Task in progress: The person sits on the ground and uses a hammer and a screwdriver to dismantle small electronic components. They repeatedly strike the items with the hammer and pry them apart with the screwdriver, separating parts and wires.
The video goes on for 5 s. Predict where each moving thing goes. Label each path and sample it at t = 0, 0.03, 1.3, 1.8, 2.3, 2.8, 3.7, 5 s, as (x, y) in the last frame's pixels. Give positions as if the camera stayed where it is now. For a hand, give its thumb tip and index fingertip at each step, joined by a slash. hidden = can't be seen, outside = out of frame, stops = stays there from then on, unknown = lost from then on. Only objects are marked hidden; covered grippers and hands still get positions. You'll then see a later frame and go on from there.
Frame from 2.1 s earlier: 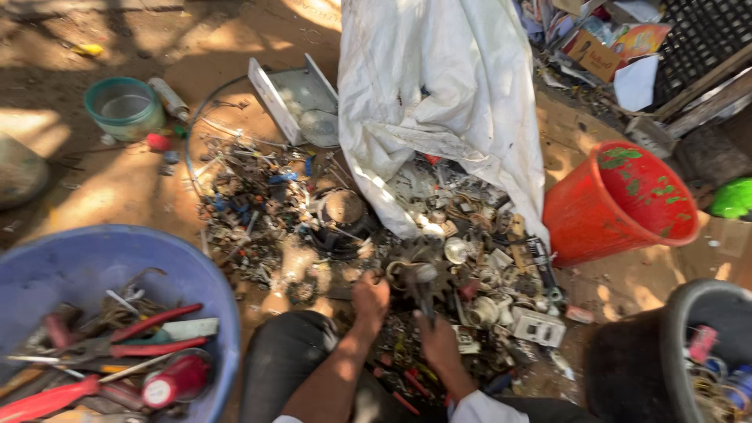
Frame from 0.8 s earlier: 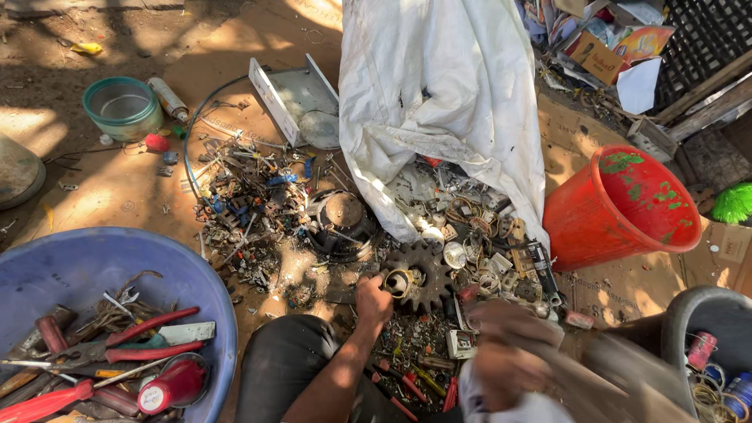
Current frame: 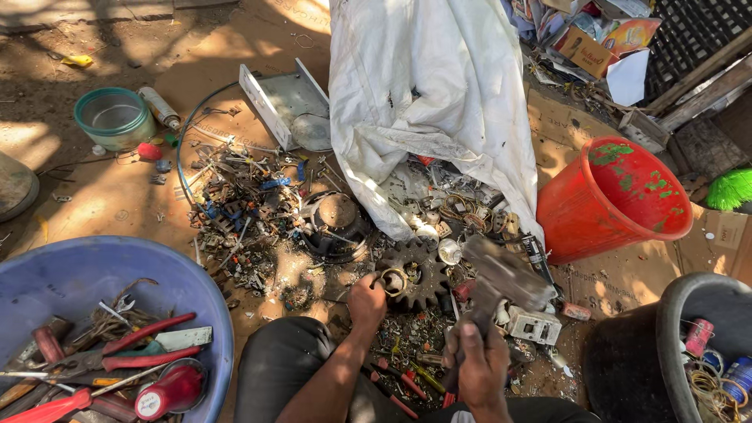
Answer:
metal hammer with dark handle: (489, 305) (496, 308) (419, 303) (581, 338) (435, 305) (462, 319) (495, 328) (434, 319)
right hand: (469, 324)/(459, 327) (474, 325)/(463, 327) (420, 320)/(428, 329) (516, 346)/(503, 328) (425, 326)/(425, 337) (421, 314)/(421, 321) (479, 351)/(467, 349) (421, 325)/(428, 329)

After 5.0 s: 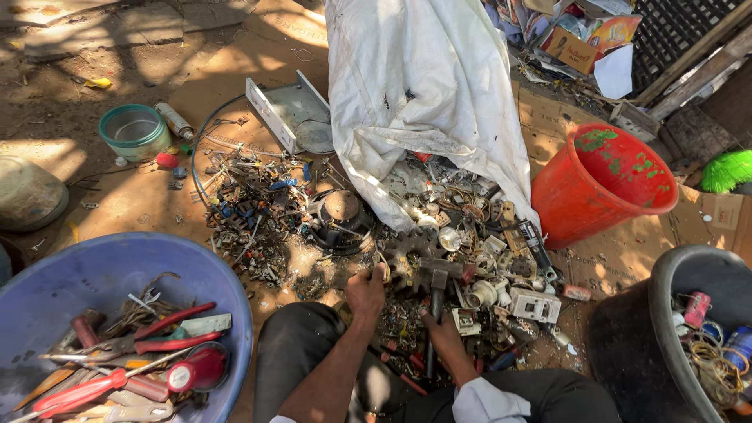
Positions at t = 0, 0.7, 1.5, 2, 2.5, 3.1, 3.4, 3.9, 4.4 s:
round brass ring fitting: (382, 271) (397, 287) (407, 275) (448, 289) hidden hidden hidden hidden hidden
round brass ring fitting: hidden hidden hidden hidden hidden (429, 277) (410, 288) (388, 272) (390, 276)
left hand: (380, 266)/(376, 275) (391, 288)/(383, 291) (395, 283)/(403, 290) (398, 301)/(397, 300) (403, 283)/(400, 284) (409, 275)/(414, 283) (394, 289)/(398, 293) (378, 269)/(370, 275) (387, 275)/(386, 286)
right hand: (424, 309)/(432, 314) (409, 309)/(405, 298) (424, 279)/(416, 278) (464, 296)/(456, 293) (492, 260)/(489, 260) (443, 283)/(438, 285) (422, 296)/(417, 299) (416, 317)/(413, 313) (421, 305)/(424, 309)

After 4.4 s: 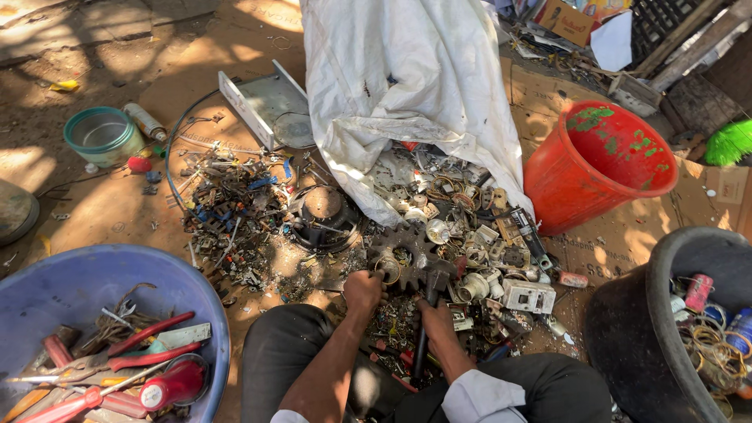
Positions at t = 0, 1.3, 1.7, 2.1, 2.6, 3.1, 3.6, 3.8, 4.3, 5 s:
metal hammer with dark handle: (430, 303) (419, 303) (423, 294) (408, 286) (476, 310) (463, 285) (431, 280) (468, 290) (444, 277) (427, 301)
round brass ring fitting: (385, 271) (377, 279) (381, 271) (381, 269) (382, 271) (376, 274) (380, 272) (383, 273) (384, 275) (366, 266)
left hand: (382, 271)/(382, 282) (369, 273)/(367, 265) (372, 277)/(366, 263) (376, 278)/(365, 276) (368, 277)/(363, 267) (364, 278)/(367, 262) (368, 277)/(364, 268) (371, 273)/(368, 269) (371, 274)/(367, 271) (372, 262)/(369, 257)
right hand: (418, 300)/(422, 303) (416, 288)/(413, 302) (410, 292)/(410, 307) (410, 286)/(406, 305) (436, 309)/(431, 290) (447, 300)/(437, 300) (432, 291)/(423, 305) (441, 297)/(427, 293) (438, 295)/(427, 294) (414, 299)/(417, 314)

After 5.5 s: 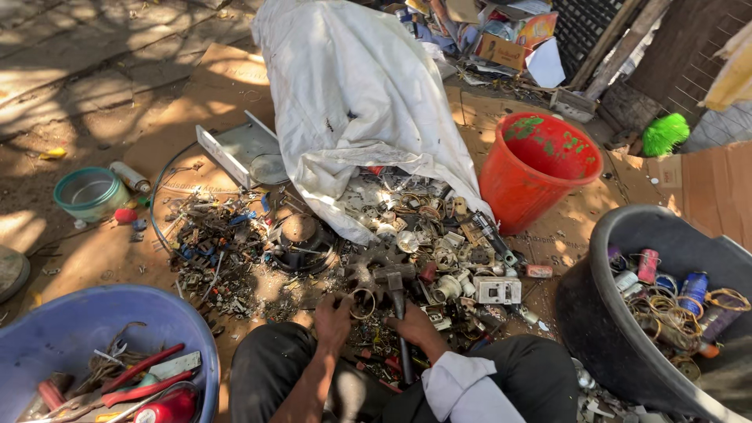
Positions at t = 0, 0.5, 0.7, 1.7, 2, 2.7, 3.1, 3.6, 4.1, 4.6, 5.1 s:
small white electrical socket: hidden hidden hidden (398, 283) (377, 319) (306, 300) (310, 292) (323, 296) (333, 301) (341, 306) (341, 305)
yellow-handled screwdriver: (410, 362) (410, 362) (410, 362) (410, 362) hidden hidden hidden hidden (414, 309) (364, 319) (362, 323)
left hand: (348, 299)/(352, 301) (369, 301)/(368, 296) (357, 299)/(354, 297) (368, 281)/(382, 280) (370, 298)/(389, 300) (287, 283)/(301, 294) (294, 273)/(302, 280) (308, 273)/(329, 278) (327, 284)/(342, 284) (337, 288)/(350, 293) (337, 289)/(351, 294)
right hand: (387, 319)/(401, 302) (519, 286)/(504, 287) (527, 268)/(515, 266) (392, 294)/(410, 274) (369, 332)/(381, 305) (370, 358)/(369, 349) (409, 325)/(413, 318) (407, 353)/(412, 354) (421, 323)/(422, 317) (367, 328)/(366, 325) (366, 324)/(357, 330)

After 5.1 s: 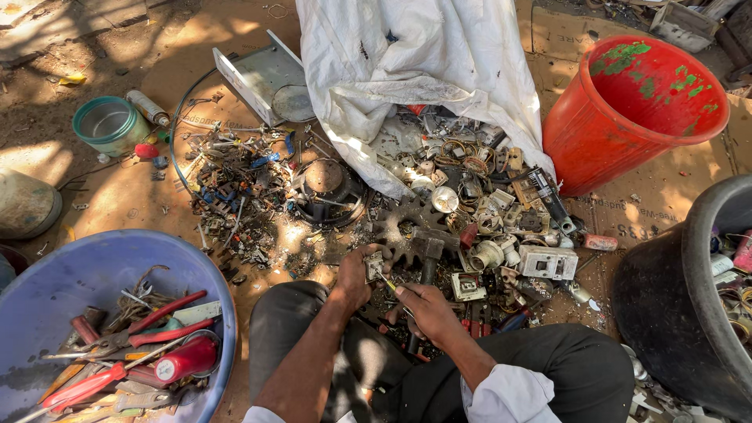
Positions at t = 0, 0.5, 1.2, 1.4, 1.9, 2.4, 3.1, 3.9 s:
yellow-handled screwdriver: (395, 289) (405, 301) (393, 292) (398, 292) (396, 290) (398, 288) (402, 287) (406, 286)
left hand: (370, 248)/(385, 254) (378, 255)/(390, 263) (375, 242)/(386, 267) (375, 243)/(389, 269) (378, 245)/(395, 269) (381, 250)/(394, 262) (375, 244)/(393, 268) (369, 242)/(382, 251)
right hand: (399, 289)/(390, 294) (405, 287)/(392, 300) (396, 302)/(395, 290) (397, 292)/(395, 286) (398, 304)/(399, 287) (403, 300)/(405, 289) (410, 296)/(414, 284) (416, 291)/(416, 280)

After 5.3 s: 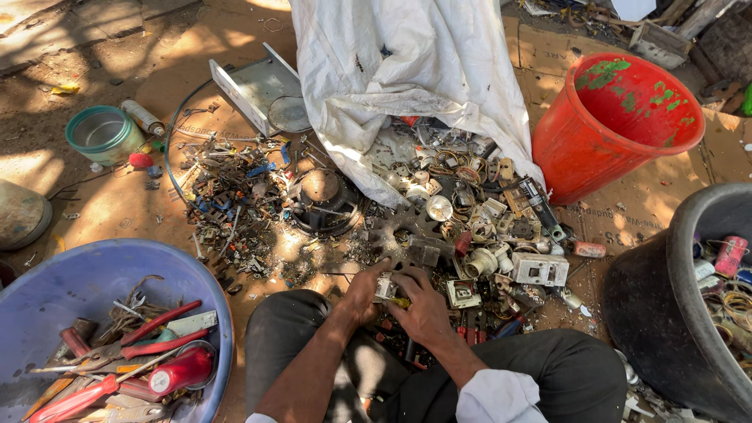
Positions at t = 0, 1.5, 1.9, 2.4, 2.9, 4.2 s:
yellow-handled screwdriver: (402, 302) (407, 292) (411, 292) (415, 286) (443, 285) (406, 287)
left hand: (387, 259)/(400, 270) (392, 263)/(392, 261) (388, 264)/(399, 264) (393, 258)/(406, 265) (384, 257)/(396, 260) (365, 253)/(383, 254)
right hand: (389, 304)/(394, 275) (393, 295)/(399, 268) (399, 289)/(405, 265) (401, 286)/(404, 264) (438, 269)/(428, 265) (391, 290)/(401, 274)

